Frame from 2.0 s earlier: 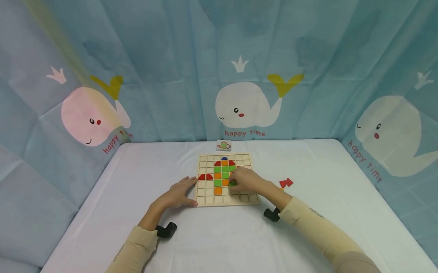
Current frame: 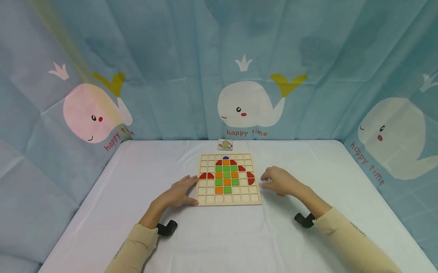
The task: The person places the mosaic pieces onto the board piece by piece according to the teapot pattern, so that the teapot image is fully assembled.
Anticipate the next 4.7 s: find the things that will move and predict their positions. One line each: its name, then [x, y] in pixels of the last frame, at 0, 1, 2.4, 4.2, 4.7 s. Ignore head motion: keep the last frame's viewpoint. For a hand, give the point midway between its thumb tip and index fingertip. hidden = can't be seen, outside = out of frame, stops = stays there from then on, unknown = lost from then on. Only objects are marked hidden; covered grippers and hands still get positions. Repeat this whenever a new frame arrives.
orange square tile: hidden [280, 191] [263, 183] [236, 189] [236, 190]
right hand: [258, 186] [278, 195] [259, 187] [231, 192] [249, 183]

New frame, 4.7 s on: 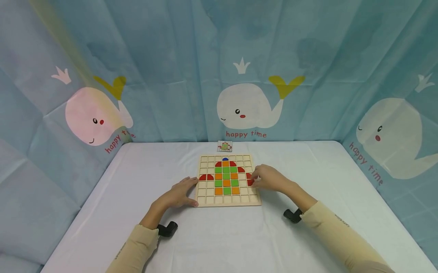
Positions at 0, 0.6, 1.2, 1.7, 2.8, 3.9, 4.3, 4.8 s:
red quarter-circle tile: [284, 185] [284, 185] [284, 184] [284, 183] [283, 184] [248, 188] [244, 190] [243, 190]
right hand: [249, 184] [274, 179] [280, 187] [280, 188] [278, 188] [242, 193] [238, 193] [238, 193]

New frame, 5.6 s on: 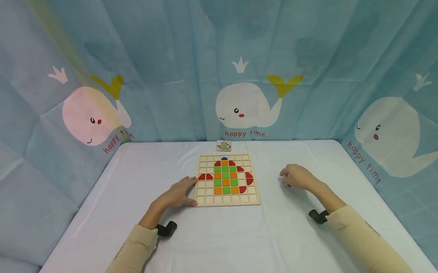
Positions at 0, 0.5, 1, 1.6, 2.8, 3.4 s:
red quarter-circle tile: [289, 182] [289, 182] [290, 179] [278, 179] [232, 178] hidden
right hand: [277, 180] [287, 184] [285, 185] [274, 183] [227, 181] unknown

